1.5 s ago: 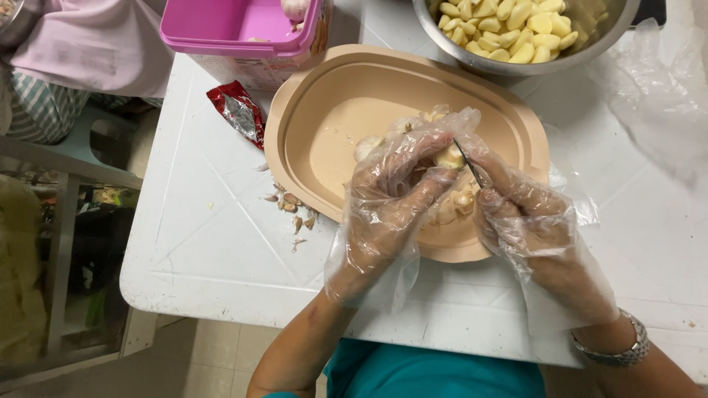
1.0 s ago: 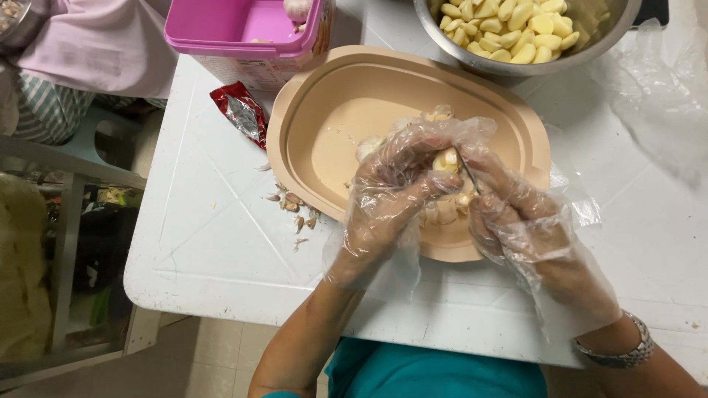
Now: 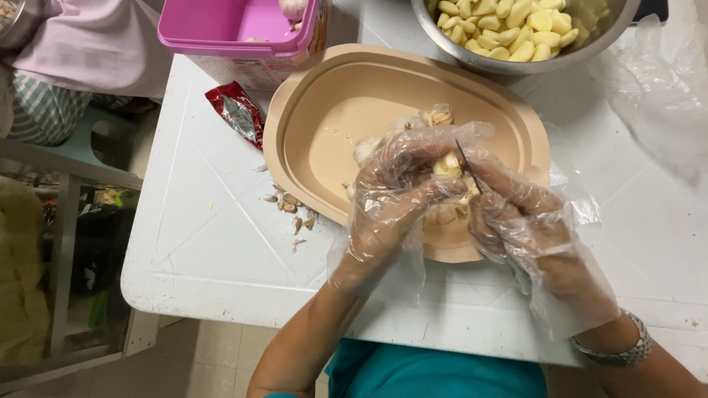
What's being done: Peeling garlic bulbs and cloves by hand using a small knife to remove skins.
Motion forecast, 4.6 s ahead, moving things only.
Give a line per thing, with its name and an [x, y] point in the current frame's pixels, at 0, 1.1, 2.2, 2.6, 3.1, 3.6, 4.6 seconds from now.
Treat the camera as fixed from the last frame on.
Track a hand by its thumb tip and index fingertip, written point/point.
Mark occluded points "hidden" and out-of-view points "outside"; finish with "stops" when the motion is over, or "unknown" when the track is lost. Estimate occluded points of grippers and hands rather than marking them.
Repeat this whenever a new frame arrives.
small paring knife: [469, 168] [463, 180] [484, 163] [495, 160] [460, 179] [478, 167] [478, 174]
left hand: [462, 182]/[455, 145] [449, 178]/[450, 139] [454, 180]/[459, 147] [445, 179]/[459, 146] [441, 177]/[451, 150] [455, 182]/[461, 149] [447, 184]/[453, 149]
right hand: [488, 221]/[471, 159] [485, 215]/[470, 158] [505, 206]/[489, 152] [512, 191]/[506, 138] [487, 212]/[473, 164] [498, 211]/[476, 158] [495, 221]/[497, 145]

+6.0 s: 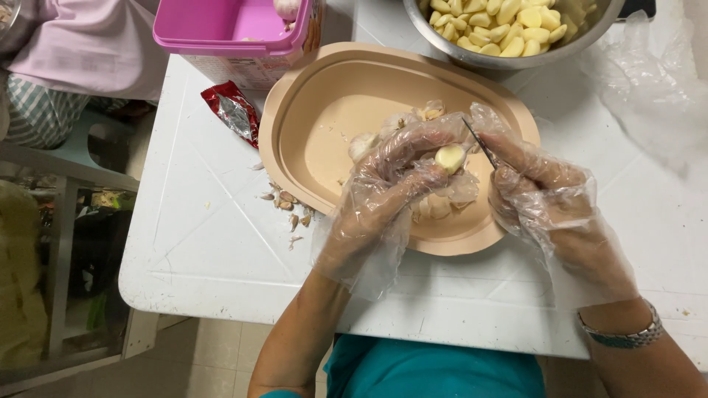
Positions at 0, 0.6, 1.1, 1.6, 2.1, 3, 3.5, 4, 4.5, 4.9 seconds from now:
small paring knife: [481, 145] [466, 164] [464, 162] [473, 164] [456, 169] [456, 167] [461, 159] [469, 158] [454, 170] [470, 162]
left hand: [446, 169]/[460, 134] [435, 165]/[442, 138] [440, 163]/[445, 142] [428, 161]/[438, 144] [429, 165]/[443, 136] [439, 159]/[456, 139] [437, 164]/[441, 138] [437, 170]/[445, 133] [433, 163]/[444, 136] [433, 165]/[448, 139]
right hand: [502, 195]/[484, 136] [484, 201]/[473, 135] [481, 193]/[465, 146] [491, 198]/[470, 141] [478, 207]/[467, 153] [472, 211]/[461, 149] [477, 193]/[460, 152] [503, 205]/[476, 151] [478, 200]/[460, 156] [490, 199]/[464, 152]

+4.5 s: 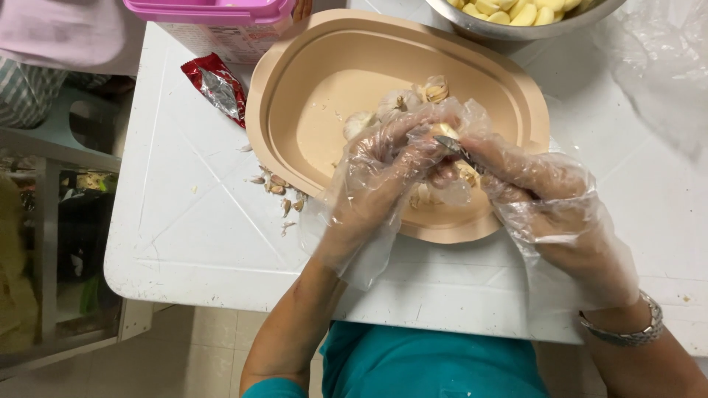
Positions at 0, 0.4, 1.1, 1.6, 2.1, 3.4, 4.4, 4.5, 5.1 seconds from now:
small paring knife: [460, 154] [478, 145] [461, 155] [475, 144] [456, 153] [467, 145] [479, 144] [476, 146] [463, 154]
right hand: [484, 187]/[467, 139] [498, 186]/[470, 134] [477, 198]/[463, 141] [499, 188]/[474, 135] [465, 194]/[459, 137] [486, 186]/[462, 133] [498, 178]/[479, 120] [494, 182]/[479, 118] [484, 181]/[465, 129]

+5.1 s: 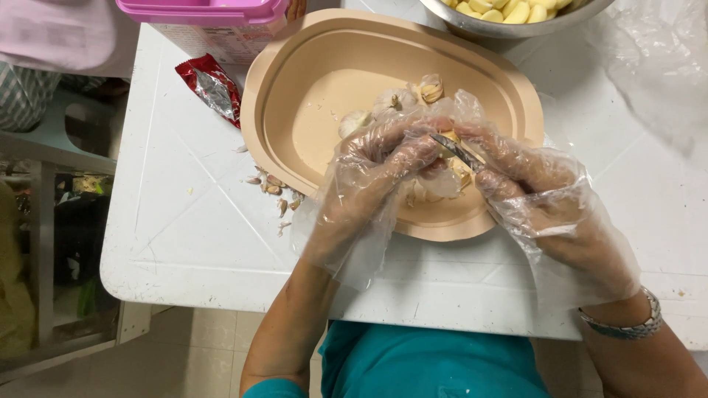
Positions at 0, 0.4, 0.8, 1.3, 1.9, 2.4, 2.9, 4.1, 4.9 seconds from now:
small paring knife: [458, 153] [457, 149] [478, 133] [453, 160] [464, 151] [468, 143] [499, 112] [458, 143] [473, 139]
garlic clove: [448, 140] [439, 144] [441, 144] [437, 148] [443, 147] [452, 158] [456, 176] [441, 145] [445, 146]
left hand: [433, 146]/[451, 123] [430, 158]/[444, 123] [439, 152]/[445, 127] [434, 154]/[442, 130] [444, 156]/[441, 133] [453, 173]/[451, 136] [448, 186]/[469, 143] [444, 158]/[432, 135] [448, 152]/[453, 127]
right hand: [479, 179]/[459, 127] [474, 181]/[456, 135] [501, 179]/[476, 127] [475, 188]/[451, 141] [482, 185]/[461, 144] [490, 181]/[467, 136] [512, 172]/[505, 110] [466, 184]/[463, 130] [494, 182]/[477, 130]

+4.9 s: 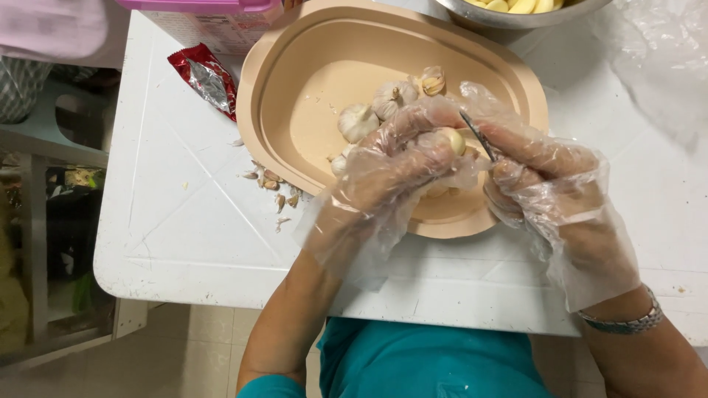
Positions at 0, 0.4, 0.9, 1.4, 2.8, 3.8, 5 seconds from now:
small paring knife: [478, 136] [511, 106] [518, 108] [491, 138] [483, 129] [468, 125] [474, 132]
garlic clove: [450, 143] [462, 148] [451, 151] [446, 143] [448, 158] [430, 135] [432, 132]
left hand: [454, 150]/[458, 123] [453, 160]/[472, 116] [441, 167]/[458, 127] [437, 151]/[449, 124] [435, 164]/[453, 135] [421, 141]/[440, 101] [428, 146]/[442, 102]
right hand: [499, 180]/[482, 126] [530, 173]/[522, 103] [538, 170]/[529, 103] [508, 177]/[486, 113] [497, 167]/[485, 122] [501, 179]/[479, 116] [492, 178]/[477, 109]

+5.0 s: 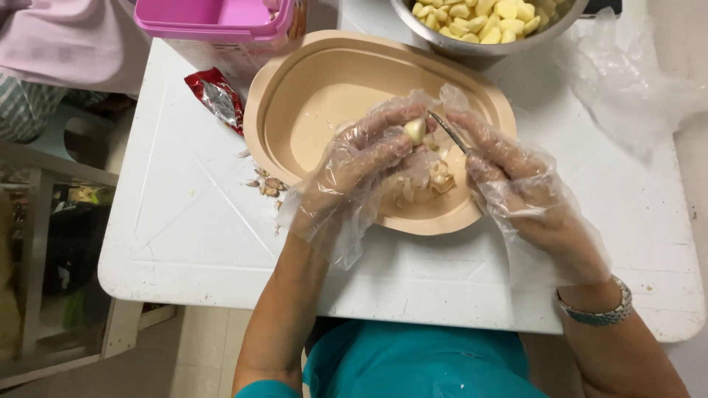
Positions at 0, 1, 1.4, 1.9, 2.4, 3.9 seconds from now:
small paring knife: [450, 133] [448, 141] [440, 148] [433, 149] [447, 142] [441, 147]
right hand: [467, 172]/[452, 114] [460, 172]/[445, 130] [456, 171]/[435, 131] [487, 164]/[437, 137] [458, 176]/[446, 130] [456, 169]/[437, 133]

